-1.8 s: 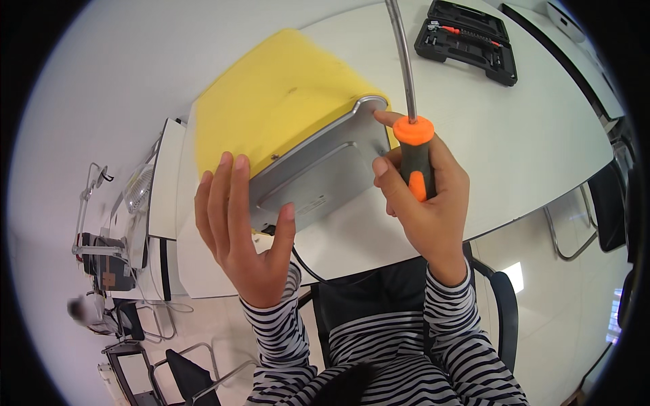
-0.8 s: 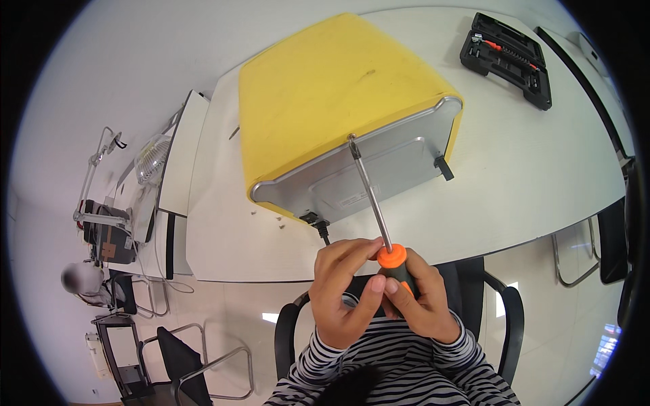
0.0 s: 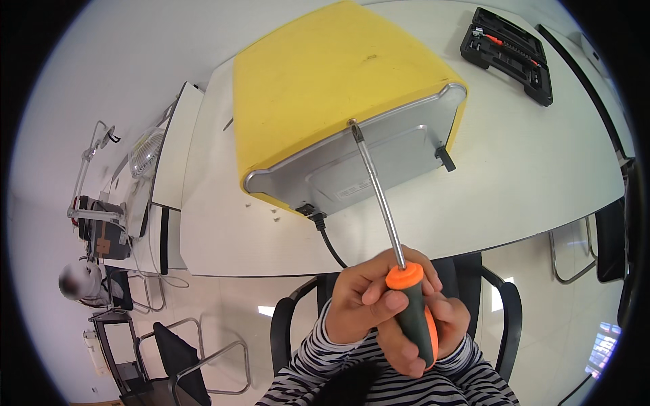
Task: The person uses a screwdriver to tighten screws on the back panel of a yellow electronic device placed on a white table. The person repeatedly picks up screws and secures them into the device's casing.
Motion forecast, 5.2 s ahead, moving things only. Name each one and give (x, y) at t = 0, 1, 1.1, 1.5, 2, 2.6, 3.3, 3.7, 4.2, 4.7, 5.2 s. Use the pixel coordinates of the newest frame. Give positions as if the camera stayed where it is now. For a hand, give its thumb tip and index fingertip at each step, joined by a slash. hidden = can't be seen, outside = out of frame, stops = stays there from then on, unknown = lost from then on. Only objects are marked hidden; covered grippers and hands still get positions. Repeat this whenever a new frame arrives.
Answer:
orange and black screwdriver: (400, 262) (404, 256) (402, 256) (405, 255) (404, 252) (419, 244) (418, 235) (422, 229) (425, 235) stops
left hand: (400, 301)/(424, 285) (392, 286)/(422, 267) (377, 281)/(426, 269) (409, 299)/(423, 254) (382, 281)/(437, 286) (417, 273)/(445, 270) (426, 260)/(436, 238) (409, 246)/(453, 249) (425, 260)/(447, 247) (415, 253)/(465, 258) (419, 257)/(453, 250)
right hand: (435, 298)/(367, 300) (439, 361)/(426, 274) (412, 369)/(427, 280) (392, 357)/(423, 292) (411, 359)/(424, 278) (402, 317)/(453, 285) (410, 306)/(428, 275) (419, 295)/(427, 272) (415, 312)/(453, 276) (418, 316)/(466, 262) (416, 314)/(452, 279)

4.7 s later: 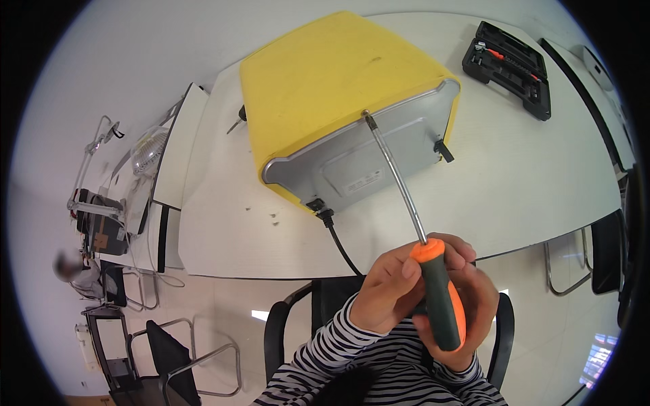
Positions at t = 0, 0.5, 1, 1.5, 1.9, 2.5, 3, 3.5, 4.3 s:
orange and black screwdriver: (424, 242) (422, 242) (429, 232) (425, 238) (427, 235) (427, 234) (425, 227) (429, 225) (406, 233)
left hand: (409, 259)/(457, 265) (413, 263)/(446, 258) (420, 243)/(452, 248) (412, 251)/(454, 254) (438, 267)/(453, 251) (425, 258)/(457, 257) (424, 258)/(450, 244) (431, 253)/(451, 246) (409, 272)/(426, 246)
right hand: (411, 320)/(459, 270) (409, 319)/(444, 285) (437, 284)/(428, 279) (408, 316)/(453, 277) (436, 292)/(434, 287) (413, 330)/(455, 275) (421, 295)/(442, 271) (419, 319)/(450, 259) (402, 308)/(430, 272)

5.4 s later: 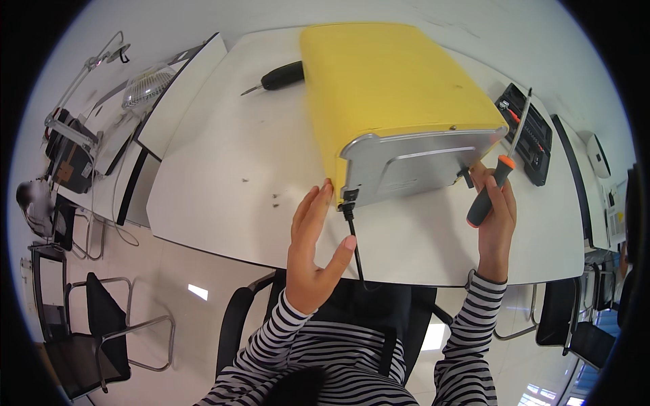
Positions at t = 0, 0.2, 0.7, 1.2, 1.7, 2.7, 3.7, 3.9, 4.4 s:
orange and black screwdriver: (506, 162) (505, 168) (501, 266) (356, 317) (345, 317) (347, 314) (352, 294) stops
yellow device with gray back panel: (397, 112) (391, 111) (395, 139) stops
small metal screw: (275, 206) (275, 206) (282, 218) (290, 233) (302, 253) (306, 252) (330, 215) stops
left hand: (349, 239)/(326, 190) (337, 237)/(319, 193) (278, 219)/(275, 202) (278, 211)/(277, 207) (287, 253)/(299, 247) (293, 253)/(309, 250) (339, 304)/(336, 271) (341, 311)/(342, 282) (338, 313)/(343, 287)
right hand: (495, 176)/(482, 173) (493, 185)/(480, 177) (476, 278)/(469, 265) (347, 344)/(349, 335) (343, 341)/(346, 336) (348, 336)/(352, 329) (352, 324)/(342, 326) (349, 322)/(339, 324) (346, 323)/(333, 321)

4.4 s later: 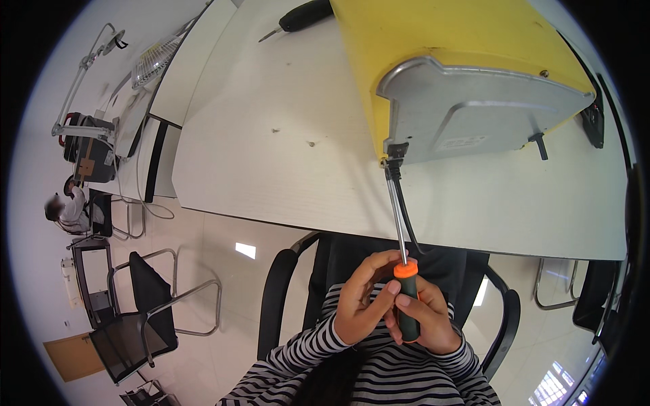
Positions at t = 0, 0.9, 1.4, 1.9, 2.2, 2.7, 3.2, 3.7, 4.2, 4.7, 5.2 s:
orange and black screwdriver: (404, 259) (406, 259) (387, 260) (384, 256) (386, 262) (386, 259) (389, 256) (392, 255) (383, 252) stops
left hand: (392, 282)/(399, 251) (397, 278)/(420, 273) (396, 282)/(406, 269) (385, 280)/(398, 264) (377, 287)/(401, 281) (383, 284)/(404, 274) (397, 283)/(406, 271) (386, 283)/(409, 275) (384, 277)/(402, 262) (385, 278)/(398, 271) (390, 278)/(404, 257)
right hand: (402, 295)/(387, 291) (420, 286)/(405, 310) (394, 323)/(372, 299) (377, 321)/(367, 300) (391, 323)/(355, 318) (386, 332)/(364, 313) (390, 318)/(376, 297) (393, 325)/(381, 295) (407, 305)/(362, 303) (375, 319)/(373, 295) (413, 294)/(367, 317)

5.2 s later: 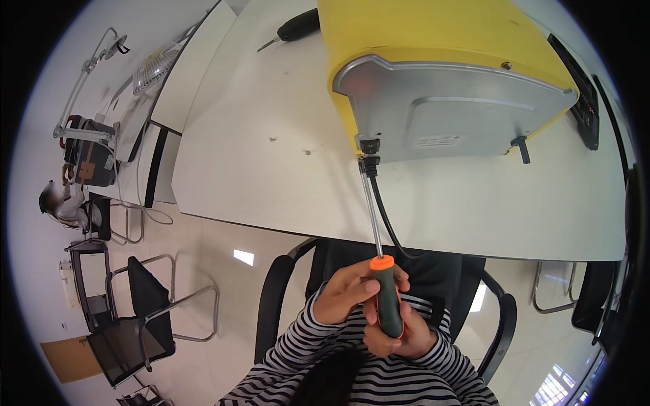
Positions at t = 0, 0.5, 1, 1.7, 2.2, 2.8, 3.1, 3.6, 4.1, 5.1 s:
orange and black screwdriver: (380, 253) (374, 251) (374, 249) (374, 250) (370, 251) (370, 245) (364, 250) (365, 243) (355, 245) (356, 242)
left hand: (384, 283)/(398, 262) (378, 277)/(387, 264) (384, 280)/(388, 266) (378, 280)/(383, 264) (367, 282)/(388, 267) (378, 275)/(382, 259) (361, 280)/(385, 267) (370, 275)/(372, 259) (348, 276)/(371, 265) (359, 272)/(358, 268)
right hand: (408, 299)/(362, 321) (380, 312)/(364, 298) (389, 302)/(365, 291) (394, 297)/(362, 295) (386, 303)/(354, 299) (369, 314)/(362, 282) (390, 312)/(346, 314) (364, 307)/(359, 272) (361, 325)/(338, 305) (356, 304)/(342, 293)

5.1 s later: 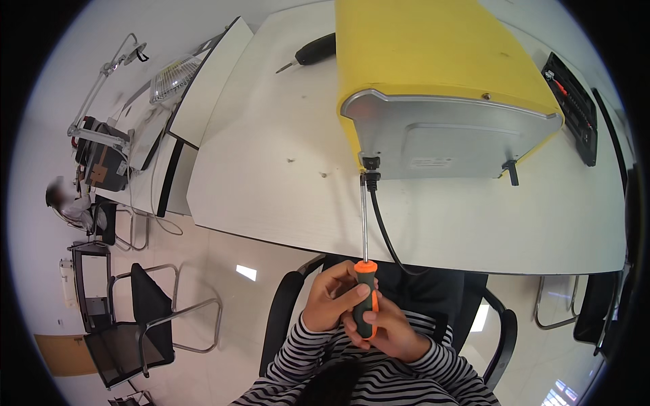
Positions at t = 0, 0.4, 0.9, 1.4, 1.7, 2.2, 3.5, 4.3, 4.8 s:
orange and black screwdriver: (366, 259) (365, 258) (357, 254) (361, 256) (359, 254) (362, 255) (358, 250) (357, 246) (347, 244)
left hand: (368, 286)/(367, 283) (364, 284)/(376, 272) (363, 280)/(356, 269) (354, 286)/(373, 281) (362, 281)/(357, 280) (354, 281)/(378, 273) (361, 277)/(353, 277) (358, 272)/(364, 266) (353, 267)/(334, 263)
right hand: (365, 317)/(351, 306) (364, 323)/(351, 318) (348, 312)/(335, 297) (367, 321)/(344, 314) (349, 316)/(341, 300) (366, 318)/(350, 316) (361, 300)/(338, 306) (373, 290)/(340, 304) (346, 301)/(331, 285)

